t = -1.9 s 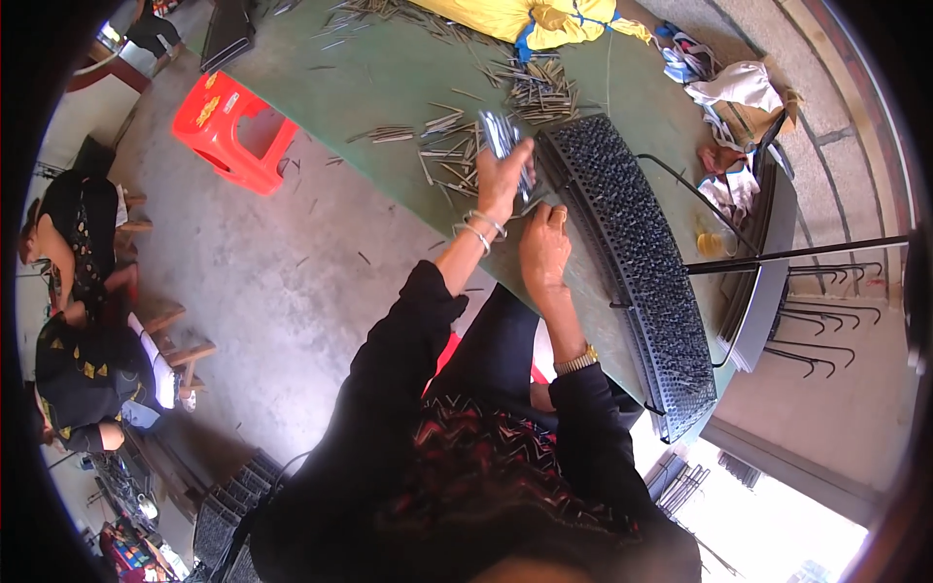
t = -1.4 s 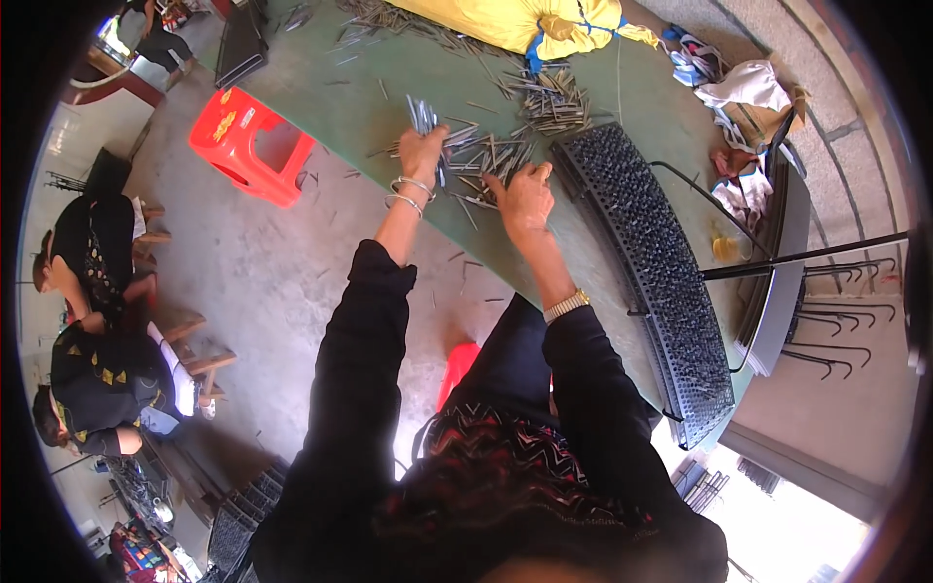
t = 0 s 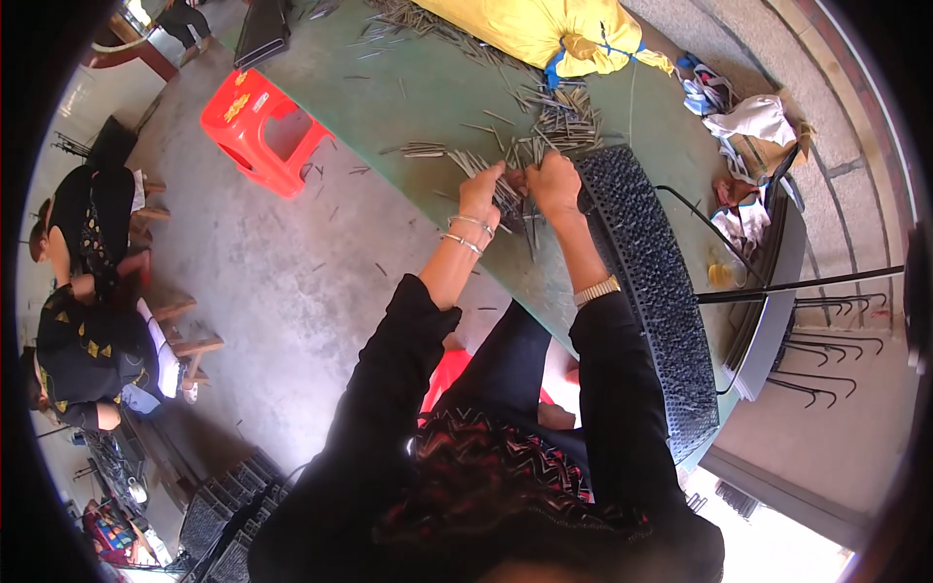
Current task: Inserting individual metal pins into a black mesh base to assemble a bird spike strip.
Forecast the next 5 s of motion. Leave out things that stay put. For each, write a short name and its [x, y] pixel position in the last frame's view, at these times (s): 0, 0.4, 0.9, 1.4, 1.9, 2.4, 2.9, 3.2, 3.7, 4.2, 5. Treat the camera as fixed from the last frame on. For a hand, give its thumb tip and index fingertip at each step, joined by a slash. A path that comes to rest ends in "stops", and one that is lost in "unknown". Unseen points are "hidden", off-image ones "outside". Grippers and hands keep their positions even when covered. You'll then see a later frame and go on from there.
bundle of metal pins: [483, 175] [502, 159] [494, 151] [500, 148] [564, 208] [566, 231] [569, 247] [553, 225] [624, 306] [634, 409] [641, 444]
left hand: [503, 158]/[513, 167] [519, 143]/[529, 147] [506, 127]/[507, 135] [512, 132]/[513, 137] [568, 215]/[566, 205] [580, 231]/[574, 217] [584, 251]/[574, 242] [578, 234]/[574, 230] [641, 302]/[645, 304] [638, 432]/[636, 427] [641, 468]/[643, 460]
right hand: [530, 166]/[547, 165] [530, 157]/[534, 157] [548, 182]/[553, 166] [514, 170]/[516, 145] [545, 199]/[575, 181] [572, 219]/[570, 204] [594, 244]/[601, 221] [639, 259]/[626, 231] [648, 333]/[670, 303] [659, 406]/[658, 397] [684, 444]/[682, 443]

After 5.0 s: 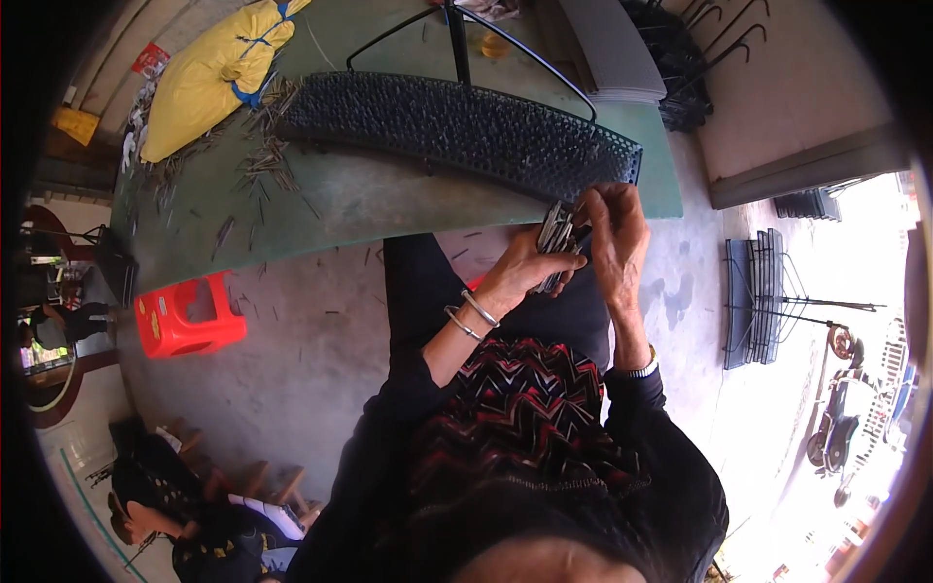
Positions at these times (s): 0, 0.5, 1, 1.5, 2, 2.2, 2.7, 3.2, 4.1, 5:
bundle of metal pins: [555, 240] [559, 248] [549, 237] [541, 238] [539, 239] [541, 239] [541, 239] [541, 236] [531, 241] [522, 242]
thin metal pin: hidden hidden hidden hidden hidden hidden hidden hidden [563, 207] [563, 239]
left hand: [581, 262]/[580, 252] [579, 274]/[582, 256] [573, 260]/[569, 258] [566, 255]/[557, 260] [565, 255]/[553, 256] [565, 257]/[563, 237] [566, 259]/[563, 253] [566, 254]/[566, 235] [557, 258]/[554, 255] [550, 245]/[552, 248]
right hand: [593, 197]/[594, 198] [602, 198]/[596, 205] [635, 185]/[624, 189] [583, 151]/[587, 152] [566, 153]/[567, 147] [568, 160]/[570, 149] [559, 211]/[559, 214] [559, 204]/[559, 207] [580, 193]/[576, 197] [576, 225]/[573, 226]

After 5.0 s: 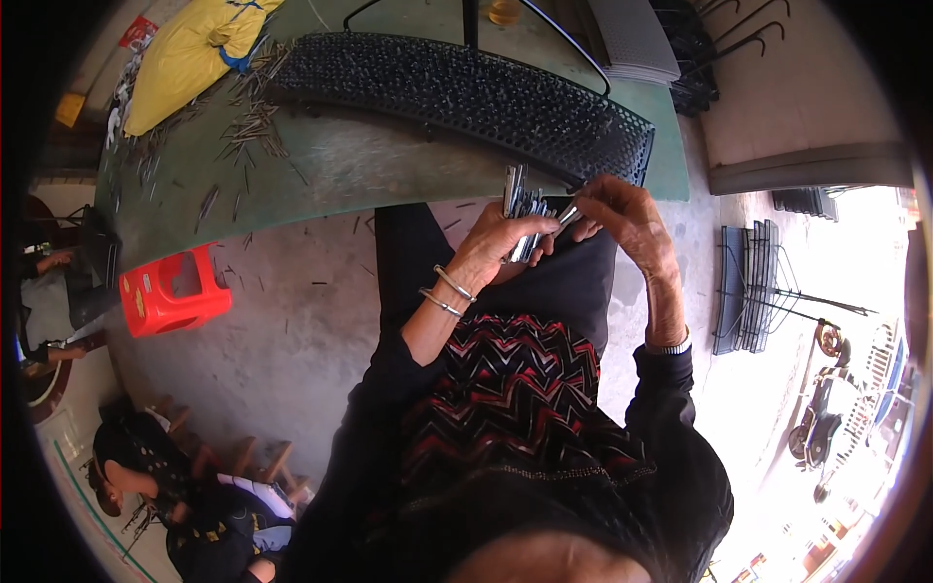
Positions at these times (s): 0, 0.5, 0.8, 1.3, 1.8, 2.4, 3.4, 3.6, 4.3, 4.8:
bundle of metal pins: [525, 216] [531, 223] [540, 232] [541, 238] [544, 240] [541, 240] [537, 240] [538, 240] [542, 244] [547, 248]
thin metal pin: [569, 216] [613, 151] [606, 139] [602, 135] [600, 133] [597, 132] hidden hidden hidden hidden
left hand: [555, 221]/[556, 224] [561, 225]/[557, 233] [567, 238]/[559, 245] [569, 246]/[565, 238] [571, 249]/[566, 241] [571, 249]/[566, 240] [566, 248]/[559, 253] [568, 251]/[558, 254] [572, 253]/[562, 261] [578, 263]/[565, 247]
right hand: [584, 202]/[580, 203] [635, 142]/[630, 143] [624, 127]/[623, 126] [624, 123]/[622, 121] [609, 129]/[607, 124] [614, 121]/[613, 116] [608, 126]/[606, 120] [607, 129]/[604, 122] [611, 136]/[609, 124] [611, 138]/[610, 124]

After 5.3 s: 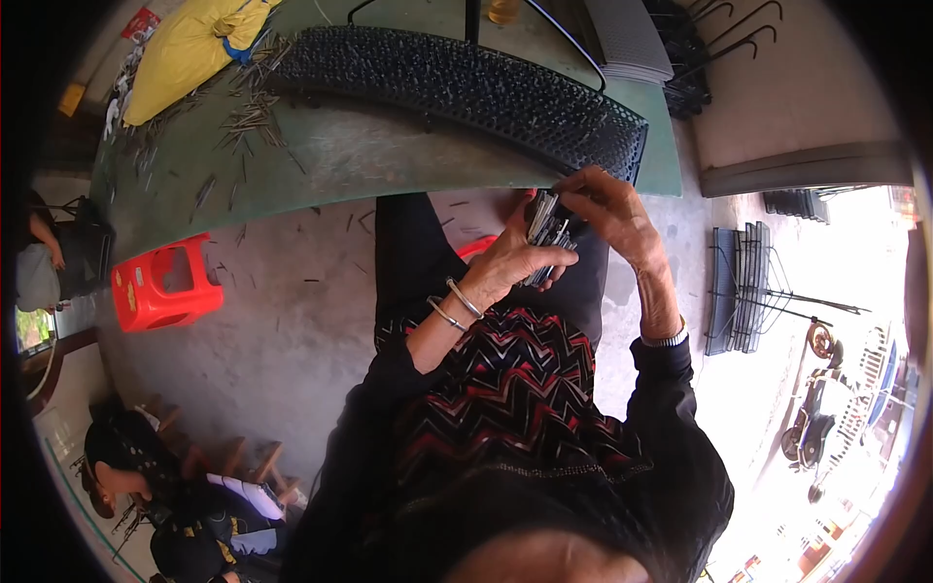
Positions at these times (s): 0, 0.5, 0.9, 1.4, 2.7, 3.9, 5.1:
bundle of metal pins: [547, 233] [543, 221] [549, 220] [548, 221] [548, 208] [551, 212] [538, 205]
left hand: [579, 251]/[568, 259] [572, 239]/[568, 225] [579, 236]/[566, 217] [576, 237]/[567, 234] [571, 223]/[563, 222] [572, 231]/[560, 234] [559, 222]/[550, 221]
right hand: [568, 194]/[565, 189] [610, 137]/[614, 138] [584, 122]/[588, 118] [574, 175]/[569, 167] [565, 174]/[570, 168] [561, 129]/[563, 119] [558, 150]/[560, 140]

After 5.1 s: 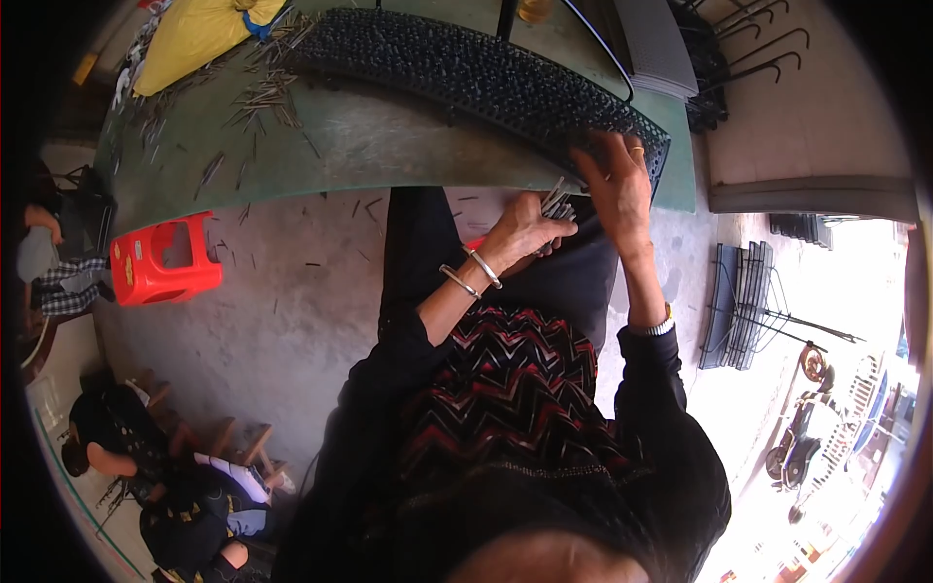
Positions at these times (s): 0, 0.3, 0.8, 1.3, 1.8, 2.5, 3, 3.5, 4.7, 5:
thin metal pin: hidden hidden hidden hidden hidden [574, 185] [603, 137] hidden hidden hidden
left hand: [575, 228]/[565, 227] [573, 233]/[564, 224] [573, 224]/[564, 217] [571, 222]/[563, 220] [571, 224]/[563, 221] [584, 226]/[575, 224] [572, 202]/[575, 203] [555, 193]/[565, 196] [565, 203]/[569, 207] [568, 204]/[571, 208]
right hand: [581, 157]/[583, 147] [577, 190]/[573, 186] [607, 135]/[609, 135] [600, 134]/[601, 134] [578, 131]/[579, 125] [598, 171]/[596, 171] [622, 133]/[626, 132] [623, 133]/[624, 132] stops

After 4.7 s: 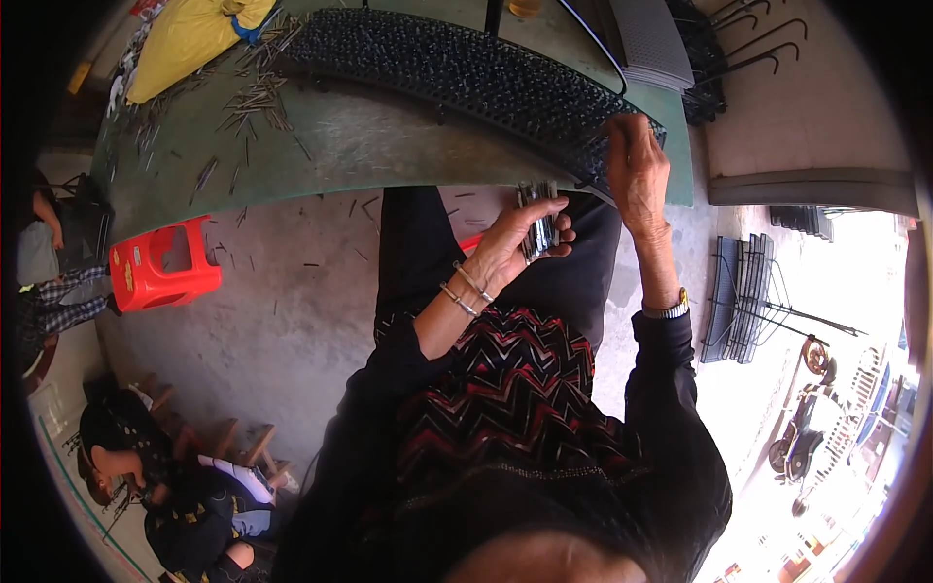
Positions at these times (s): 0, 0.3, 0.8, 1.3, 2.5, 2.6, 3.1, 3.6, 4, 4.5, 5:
right hand: [617, 128]/[617, 121] [614, 131]/[611, 124] [599, 133]/[597, 126] [570, 189]/[568, 187] [585, 147]/[590, 136] [579, 169]/[581, 160] [602, 133]/[606, 129] [588, 136]/[591, 129] [575, 154]/[577, 148] [599, 164]/[599, 162] [605, 132]/[609, 127]

